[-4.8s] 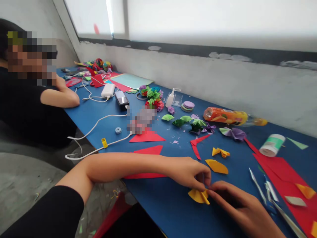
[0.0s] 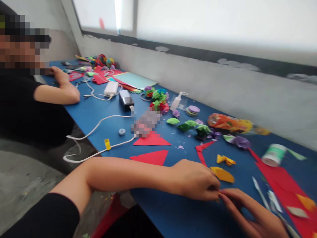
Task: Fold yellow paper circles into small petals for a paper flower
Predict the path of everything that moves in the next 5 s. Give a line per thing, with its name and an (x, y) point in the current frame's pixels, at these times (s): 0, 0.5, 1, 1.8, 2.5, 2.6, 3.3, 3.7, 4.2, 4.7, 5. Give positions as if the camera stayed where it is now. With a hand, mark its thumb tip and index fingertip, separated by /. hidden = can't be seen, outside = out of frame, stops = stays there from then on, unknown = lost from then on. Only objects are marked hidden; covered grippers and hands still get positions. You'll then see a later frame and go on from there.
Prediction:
yellow folded paper petal: hidden hidden (236, 201) hidden hidden hidden (228, 201) (228, 197) (227, 197) (226, 196) (223, 200)
left hand: (223, 197)/(214, 193) (230, 201)/(221, 196) (233, 201)/(226, 196) (230, 201)/(226, 195) (231, 200)/(226, 195) (229, 201)/(229, 196) (224, 202)/(224, 197) (222, 198)/(219, 193) (219, 198)/(227, 198) (223, 199)/(221, 196) (219, 198)/(221, 199)

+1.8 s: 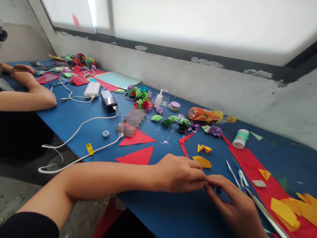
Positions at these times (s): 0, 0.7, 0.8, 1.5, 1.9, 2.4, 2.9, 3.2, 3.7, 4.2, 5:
left hand: (205, 183)/(204, 178) (206, 182)/(203, 178) (205, 183)/(205, 179) (202, 185)/(202, 180) (200, 182)/(198, 178) (198, 182)/(205, 180) (200, 182)/(199, 180) (198, 182)/(200, 182) (202, 187)/(200, 187) (203, 196)/(196, 189) (211, 188)/(205, 177)
right hand: (207, 184)/(205, 183) (208, 182)/(206, 182) (210, 182)/(207, 181) (207, 184)/(204, 182) (207, 181)/(205, 180) (207, 182)/(204, 182) (207, 181)/(204, 184) (207, 184)/(204, 185) (208, 186)/(204, 187) (209, 191)/(205, 193) (212, 189)/(216, 181)

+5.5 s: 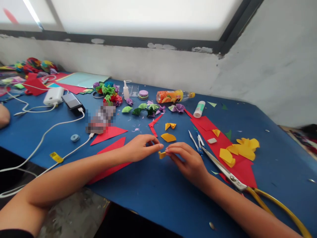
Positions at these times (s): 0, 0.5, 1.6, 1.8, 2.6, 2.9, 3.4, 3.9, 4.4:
yellow folded paper petal: (162, 155) (157, 162) (156, 162) (156, 162) (159, 154) (162, 151) (167, 146) (165, 148) hidden
left hand: (164, 147)/(161, 148) (157, 155)/(154, 159) (154, 158)/(152, 160) (156, 158)/(151, 161) (161, 151)/(160, 151) (161, 151)/(161, 152) (162, 147)/(162, 144) (162, 150)/(167, 147) (162, 151)/(165, 149)
right hand: (169, 153)/(165, 153) (161, 156)/(158, 157) (164, 157)/(163, 160) (162, 157)/(162, 158) (165, 150)/(161, 151) (165, 150)/(162, 152) (168, 146)/(167, 147) (169, 147)/(167, 147) (167, 149)/(164, 148)

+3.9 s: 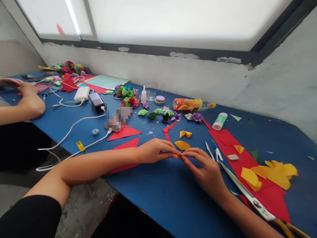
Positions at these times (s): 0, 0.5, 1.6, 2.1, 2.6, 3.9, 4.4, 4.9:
yellow folded paper petal: (178, 156) hidden (174, 159) (175, 157) (177, 154) hidden (197, 132) (197, 132)
left hand: (176, 157)/(182, 156) (176, 158)/(179, 157) (172, 162)/(167, 160) (172, 169)/(165, 165) (177, 162)/(172, 153) (162, 131)/(164, 130) (161, 132)/(164, 131) (167, 144)/(171, 141)
right hand: (184, 155)/(181, 156) (181, 157)/(178, 155) (177, 160)/(173, 159) (176, 162)/(171, 166) (182, 154)/(180, 154) (186, 144)/(191, 126) unknown

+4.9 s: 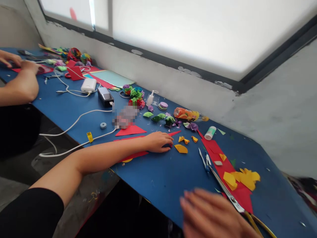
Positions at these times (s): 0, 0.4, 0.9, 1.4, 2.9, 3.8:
yellow leaf-shaped folded paper: (181, 149) (179, 148) (172, 149) (172, 147) (163, 158) (163, 157)
left hand: (169, 146)/(172, 144) (171, 148)/(172, 146) (173, 145)/(175, 146) (172, 150)/(175, 142) (161, 152)/(160, 153) (158, 160)/(159, 155)

